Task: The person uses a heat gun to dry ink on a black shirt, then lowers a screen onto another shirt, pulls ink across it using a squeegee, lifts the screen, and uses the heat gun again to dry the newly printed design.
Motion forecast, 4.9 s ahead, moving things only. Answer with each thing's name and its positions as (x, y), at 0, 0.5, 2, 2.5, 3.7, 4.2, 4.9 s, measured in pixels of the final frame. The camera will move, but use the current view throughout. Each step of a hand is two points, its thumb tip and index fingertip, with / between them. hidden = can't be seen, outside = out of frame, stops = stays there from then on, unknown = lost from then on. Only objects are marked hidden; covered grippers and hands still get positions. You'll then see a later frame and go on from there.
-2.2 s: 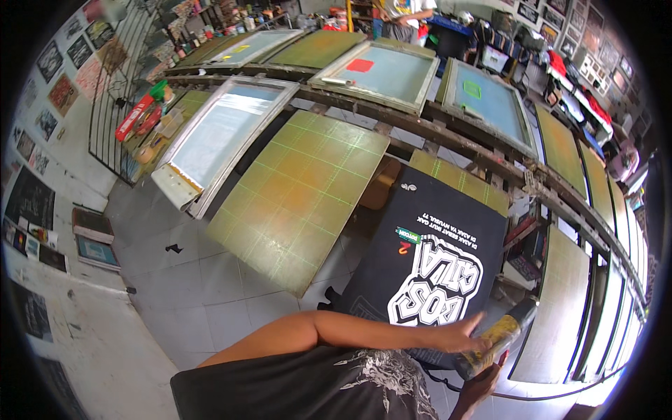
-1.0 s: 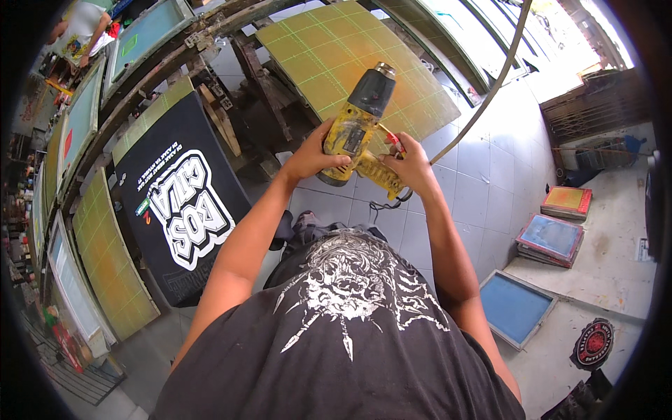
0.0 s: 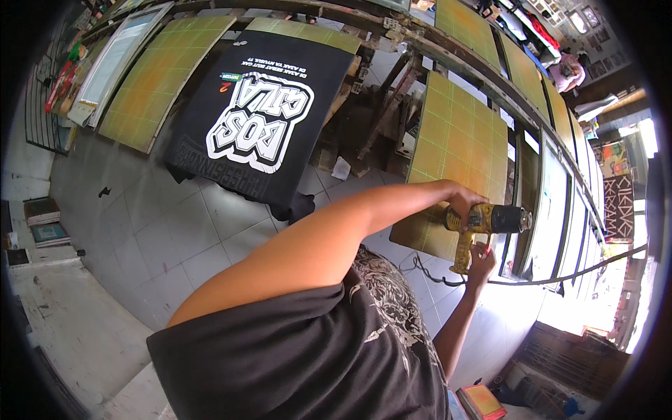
left hand: (461, 232)/(488, 210) (464, 230)/(493, 214) (234, 238)/(237, 221) (240, 104)/(236, 76) (240, 106)/(240, 80) (223, 176)/(218, 150) (389, 306)/(386, 294)
right hand: (473, 247)/(478, 244) (475, 249)/(480, 246) (462, 243)/(495, 247) (359, 285)/(390, 293) (283, 329)/(305, 338) (285, 374)/(292, 380) (349, 394)/(349, 397)

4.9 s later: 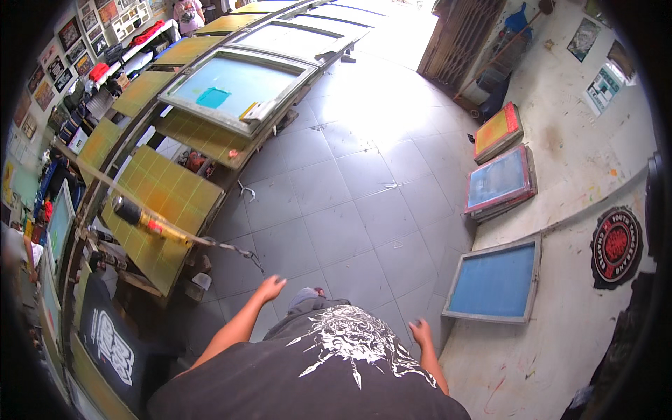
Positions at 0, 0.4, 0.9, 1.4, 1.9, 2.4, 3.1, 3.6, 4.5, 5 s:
metal-framed printing screen with light blue ink: (289, 40) (289, 40) (289, 40) (289, 40) (297, 45) (294, 47) (334, 35) (410, 80) (466, 215) (378, 378)
left hand: (285, 281)/(278, 279) (351, 152)/(347, 153) (327, 68)/(319, 72) (317, 69)/(298, 74) (307, 74)/(295, 82) (296, 72)/(288, 88) (359, 62)/(358, 76) (470, 117)/(467, 130) (517, 224)/(511, 222) (472, 368)/(470, 358)
right hand: (407, 324)/(417, 320) (434, 308)/(440, 313) (409, 72)/(409, 72) (352, 39)/(352, 43) (336, 44)/(338, 46) (333, 42)/(338, 48) (369, 28)/(371, 34) (401, 51)/(403, 59) (380, 156)/(376, 164) (321, 268)/(324, 267)

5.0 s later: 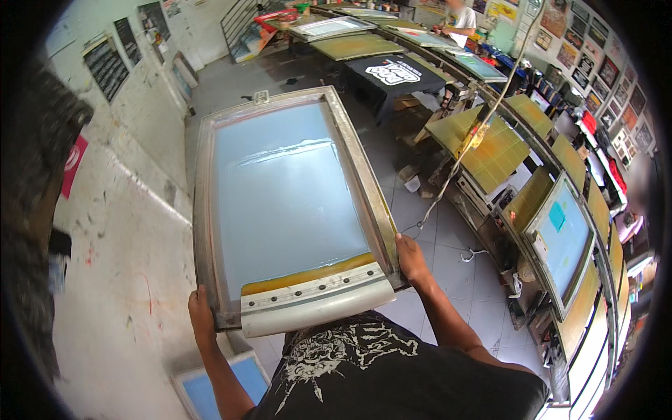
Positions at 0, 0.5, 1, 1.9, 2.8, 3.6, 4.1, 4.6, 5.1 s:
metal-framed printing screen with light blue ink: (289, 199) (322, 106) (342, 80) (383, 77) (385, 82) stops
metal squeegee with yellow blade: (315, 297) (315, 297) (315, 297) (315, 297) (315, 297) (315, 297) (315, 297) (315, 297) (353, 77)
left hand: (200, 285)/(208, 298) (240, 130)/(239, 143) (285, 77)/(279, 87) (337, 62)/(331, 69) (340, 67)/(334, 74) (334, 71)/(335, 76) (334, 72)/(334, 75) (329, 68)/(334, 60) (335, 72)/(343, 68)
right hand: (397, 235)/(393, 245) (391, 161)/(385, 173) (375, 127)/(370, 136) (401, 109)/(394, 116) (401, 112)/(397, 122) (394, 116)/(391, 123) (394, 111)/(391, 119) (356, 98)/(365, 88) (366, 91)/(372, 85)

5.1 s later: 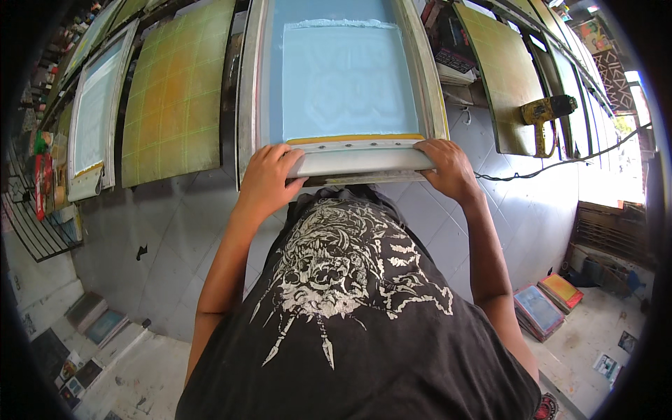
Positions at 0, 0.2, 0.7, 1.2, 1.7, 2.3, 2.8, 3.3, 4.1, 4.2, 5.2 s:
metal squeegee with yellow blade: (358, 156) (361, 154) (355, 83) (343, 13) (346, 33) (359, 158) (360, 162) (349, 78) (356, 176) (356, 176) (356, 162)
left hand: (299, 178)/(300, 153) (300, 172)/(303, 144) (292, 92)/(294, 78) (296, 18)/(297, 9) (295, 39)/(296, 32) (294, 172)/(299, 151) (291, 173)/(301, 148) (289, 90)/(299, 68) (286, 186)/(296, 165) (286, 186)/(296, 166) (288, 171)/(301, 150)
right hand: (426, 167)/(421, 146) (425, 166)/(421, 143) (422, 92)/(420, 74) (394, 20)/(390, 7) (397, 40)/(397, 29) (420, 162)/(416, 145) (421, 164)/(418, 145) (405, 88)/(403, 70) (415, 179)/(417, 162) (416, 179)/(417, 163) (418, 163)/(416, 147)

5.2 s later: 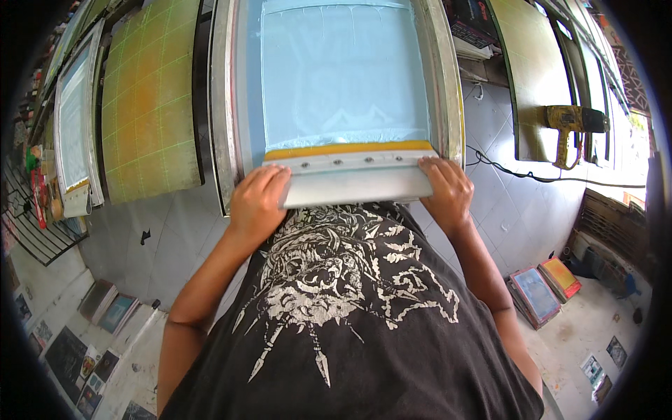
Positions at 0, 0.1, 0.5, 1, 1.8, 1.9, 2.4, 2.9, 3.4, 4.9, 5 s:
metal squeegee with yellow blade: (353, 176) (353, 152) (346, 33) outside (355, 146) (353, 120) outside (342, 8) (358, 168) (354, 55) (358, 132)
left hand: (275, 189)/(288, 167) (273, 167)/(286, 142) (276, 52)/(280, 31) (270, 2)/outside (280, 169)/(288, 143) (278, 144)/(286, 117) outside (278, 26)/(276, 12) (283, 183)/(287, 163) (266, 79)/(269, 58) (269, 153)/(276, 125)
right hand: (426, 178)/(425, 162) (425, 156)/(423, 137) (407, 44)/(410, 28) (409, 0)/outside (427, 149)/(426, 134) (424, 124)/(424, 107) outside (403, 21)/(407, 8) (425, 172)/(428, 153) (434, 73)/(439, 51) (437, 143)/(439, 120)

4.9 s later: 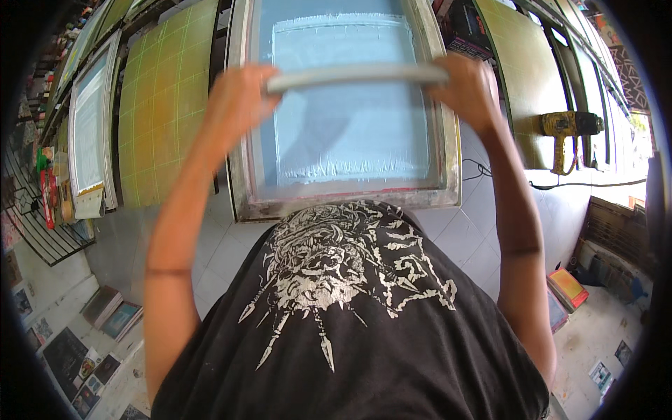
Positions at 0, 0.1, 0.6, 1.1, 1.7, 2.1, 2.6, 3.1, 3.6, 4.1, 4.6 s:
metal-framed printing screen with light blue ink: (342, 92) (342, 92) (342, 92) (342, 92) (342, 92) (342, 92) (342, 92) (342, 92) (342, 92) (345, 92) (359, 97)
metal squeegee with yellow blade: (356, 76) (360, 148) (357, 151) (347, 10) (361, 205) (355, 124) (341, 8) (364, 113) (361, 210) (369, 230) (369, 230)
left hand: (278, 98)/(280, 78) (280, 165)/(287, 140) (285, 166)/(296, 149) (289, 23)/(285, 13) (290, 215)/(297, 195) (290, 151)/(297, 128) (286, 23)/(283, 14) (281, 136)/(285, 111) (312, 223)/(306, 193) (237, 176)/(238, 180) (223, 187)/(225, 189)
right hand: (430, 90)/(433, 70) (433, 156)/(435, 133) (426, 161)/(422, 141) (402, 18)/(412, 6) (427, 205)/(428, 190) (422, 135)/(421, 119) (397, 20)/(400, 2) (437, 121)/(437, 98) (407, 211)/(420, 188) (460, 160)/(452, 167) (471, 190)/(462, 196)

